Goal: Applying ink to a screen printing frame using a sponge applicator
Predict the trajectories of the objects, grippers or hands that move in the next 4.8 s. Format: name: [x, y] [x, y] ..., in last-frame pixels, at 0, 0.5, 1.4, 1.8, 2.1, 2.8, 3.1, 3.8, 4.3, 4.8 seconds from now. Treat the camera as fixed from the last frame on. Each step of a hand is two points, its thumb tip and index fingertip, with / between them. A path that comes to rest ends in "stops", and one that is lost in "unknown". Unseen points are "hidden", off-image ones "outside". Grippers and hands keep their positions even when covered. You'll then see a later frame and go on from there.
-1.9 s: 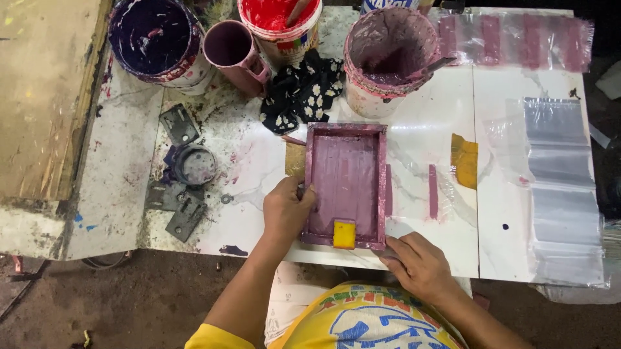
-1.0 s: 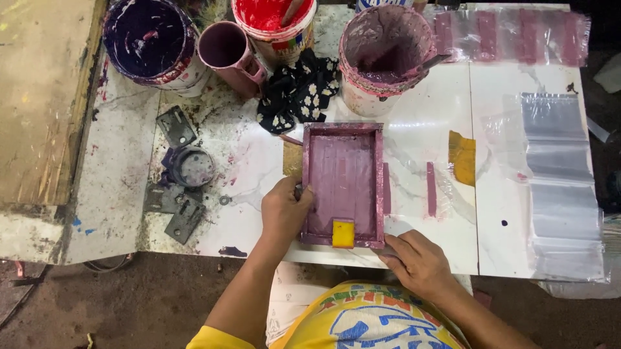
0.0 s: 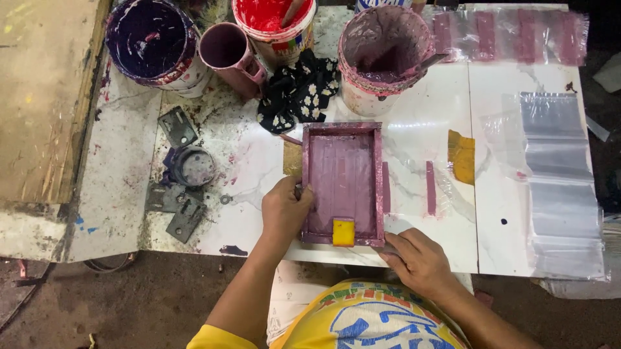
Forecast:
pink wooden screen printing frame: [343, 184] [344, 186] [343, 186] [344, 184] [340, 186] [274, 188] [269, 193] [279, 196] [284, 196] [285, 196]
clear plastic sheet with two pink stripes: [397, 186] [397, 186] [397, 186] [397, 186] [397, 186] [382, 185] stops
yellow squeegee: [343, 232] [343, 232] [343, 232] [342, 235] [335, 238] [276, 253] [271, 257] [281, 258] [285, 258] [286, 257]
left hand: [308, 190]/[303, 184] [308, 192]/[304, 188] [308, 192]/[305, 184] [307, 191]/[306, 186] [300, 191]/[302, 189] [236, 207]/[237, 203] [232, 212]/[232, 206] [242, 214]/[241, 209] [243, 212]/[246, 209] [245, 211]/[247, 209]
right hand: [384, 253]/[388, 236] [384, 254]/[389, 237] [384, 256]/[387, 237] [389, 265]/[390, 238] [403, 255]/[396, 234] [449, 196]/[451, 186] [453, 198]/[451, 187] [458, 195]/[460, 198] [455, 193]/[456, 190] [456, 187]/[458, 190]

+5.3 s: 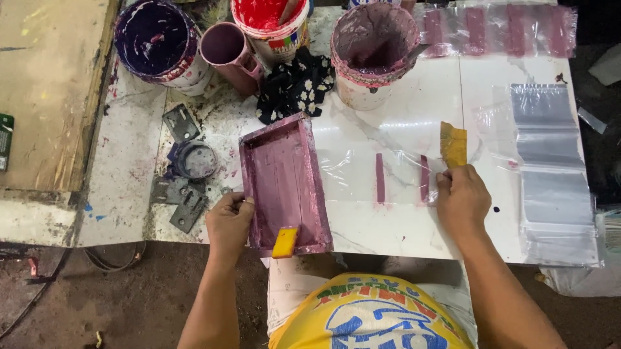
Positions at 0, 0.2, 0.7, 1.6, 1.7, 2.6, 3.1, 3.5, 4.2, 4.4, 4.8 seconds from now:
pink wooden screen printing frame: [284, 185] [284, 184] [287, 183] [285, 186] [283, 186] [278, 186] [273, 185] [272, 183] [270, 183] stops
clear plastic sheet with two pink stripes: [378, 176] [380, 176] [410, 177] [414, 176] [413, 176] [411, 177] [411, 177] [409, 176] [405, 178] [402, 175] [393, 175]
left hand: [246, 198]/[249, 197] [247, 198]/[248, 197] [251, 198]/[254, 197] [249, 203]/[250, 200] [246, 203]/[248, 201] [240, 203]/[242, 201] [235, 205]/[237, 204] [234, 201]/[235, 200] [233, 204]/[235, 202] [230, 205]/[234, 204] [226, 207]/[231, 204]
right hand: [444, 175]/[447, 181] [450, 173]/[451, 179] [486, 173]/[488, 170] [355, 210]/[365, 187] [351, 212]/[360, 186] [342, 219]/[326, 204] [320, 217]/[311, 211] [331, 209]/[340, 179] [320, 211]/[317, 185] [316, 209]/[309, 188] [313, 206]/[308, 188]

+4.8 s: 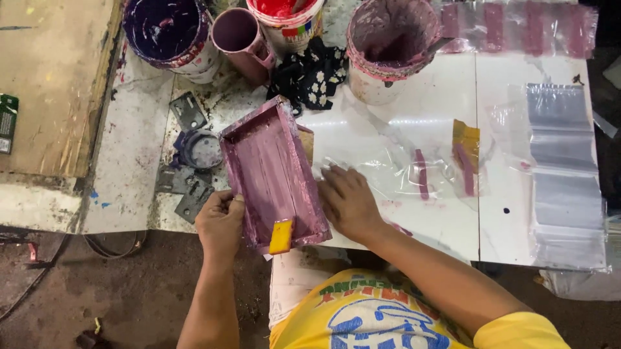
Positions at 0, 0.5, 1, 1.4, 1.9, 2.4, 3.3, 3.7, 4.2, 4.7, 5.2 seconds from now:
pink wooden screen printing frame: [275, 175] [273, 174] [287, 172] [283, 174] [286, 176] [288, 175] [286, 173] [284, 172] [282, 173] stops
yellow squeegee: [280, 237] [279, 235] [291, 231] [288, 233] [292, 234] [293, 233] [291, 231] [291, 231] [289, 235] stops
left hand: [233, 200]/[238, 198] [234, 198]/[236, 196] [252, 192]/[251, 187] [249, 193]/[251, 193] [250, 194]/[253, 192] [252, 194]/[254, 193] [247, 191]/[249, 190] [246, 192]/[248, 191] [243, 195]/[246, 193] stops
right hand: [321, 202]/[318, 184] [346, 169]/[340, 151] [491, 173]/[496, 171] [493, 174]/[490, 185] [486, 181]/[488, 188] [488, 185]/[487, 184] [449, 185]/[450, 176] [377, 194]/[377, 197] [379, 178]/[372, 164] [343, 160]/[340, 156] [345, 148]/[338, 130]

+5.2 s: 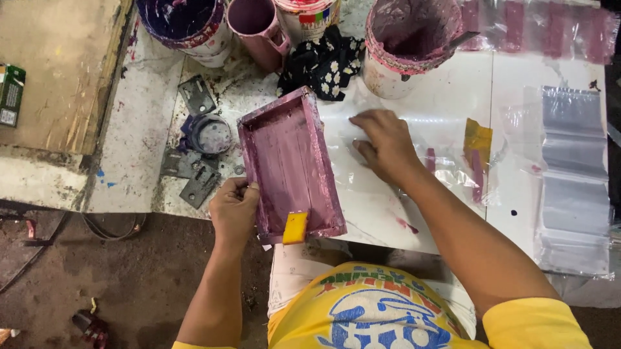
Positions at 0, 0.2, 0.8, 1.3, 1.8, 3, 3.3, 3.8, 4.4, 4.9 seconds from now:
pink wooden screen printing frame: [291, 167] [291, 167] [303, 167] [328, 173] [335, 173] [369, 173] [376, 168] [383, 161] stops
clear plastic sheet with two pink stripes: [422, 168] [418, 172] [432, 167] [425, 170] [419, 170] [422, 173] [425, 173] [437, 173] stops
yellow squeegee: [295, 227] [295, 227] [306, 228] [331, 230] [338, 228] [370, 223] [377, 218] [386, 212] stops
left hand: [250, 184]/[252, 183] [250, 185]/[253, 183] [263, 182]/[264, 181] [289, 183]/[289, 181] [296, 183]/[295, 179] [334, 177]/[327, 182] [339, 172]/[333, 174] [348, 169]/[340, 164] stops
right hand: [357, 141]/[351, 121] [341, 170]/[338, 162] [489, 159]/[450, 146] [579, 178]/[517, 140] [486, 195]/[488, 183] [477, 210]/[486, 189] [483, 206]/[492, 190] [439, 234]/[439, 222] [427, 228]/[428, 217] [437, 230]/[433, 219]

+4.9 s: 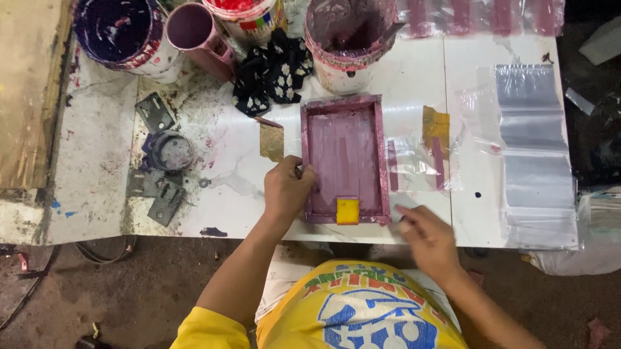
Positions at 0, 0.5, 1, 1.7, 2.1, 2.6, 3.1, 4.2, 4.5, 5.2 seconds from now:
pink wooden screen printing frame: [344, 160] [343, 158] [346, 160] [348, 162] [333, 161] [327, 163] [315, 161] [328, 162] [329, 162] [350, 162]
yellow squeegee: [347, 210] [347, 210] [347, 210] [350, 213] [338, 212] [332, 215] [323, 213] [334, 215] [335, 214] [352, 213]
left hand: [310, 170]/[304, 166] [308, 168]/[303, 165] [309, 171]/[303, 166] [312, 170]/[307, 167] [297, 172]/[293, 169] [291, 174]/[287, 171] [282, 175]/[278, 173] [291, 173]/[288, 171] [293, 174]/[290, 170] [314, 170]/[308, 165]
right hand: [399, 222]/[394, 211] [421, 242]/[400, 201] [514, 194]/[461, 178] [390, 227]/[392, 215] [441, 165]/[441, 154] [420, 151]/[413, 150] [469, 149]/[457, 138] [462, 194]/[460, 185] [455, 194]/[455, 189] [395, 225]/[393, 214]

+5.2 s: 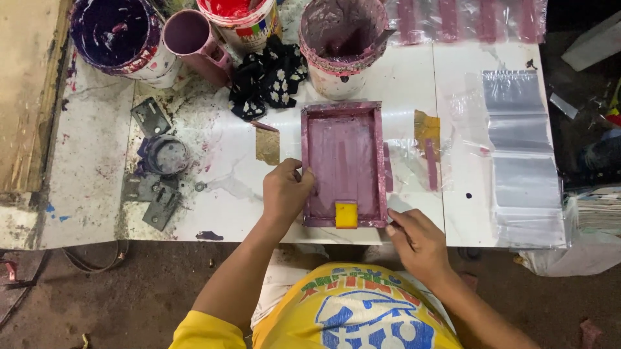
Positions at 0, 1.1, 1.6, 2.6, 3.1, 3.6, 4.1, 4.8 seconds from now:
pink wooden screen printing frame: [343, 165] [345, 162] [345, 164] [347, 165] [346, 166] [346, 166] [346, 165] [323, 166]
clear plastic sheet with two pink stripes: [394, 166] [394, 166] [394, 166] [394, 166] [394, 166] [394, 166] [394, 166] [377, 166]
yellow squeegee: [346, 214] [346, 211] [347, 214] [350, 216] [349, 215] [349, 215] [348, 214] [330, 217]
left hand: [309, 173]/[303, 168] [311, 170]/[304, 166] [311, 172]/[305, 168] [313, 174]/[310, 171] [312, 175]/[308, 168] [310, 175]/[308, 171] [310, 174]/[307, 172] [286, 177]/[283, 176]
right hand: [389, 225]/[386, 214] [390, 224]/[388, 212] [386, 227]/[387, 216] [385, 228]/[388, 214] [383, 229]/[389, 215] [384, 228]/[387, 214] [385, 227]/[387, 211] [396, 180]/[392, 172]

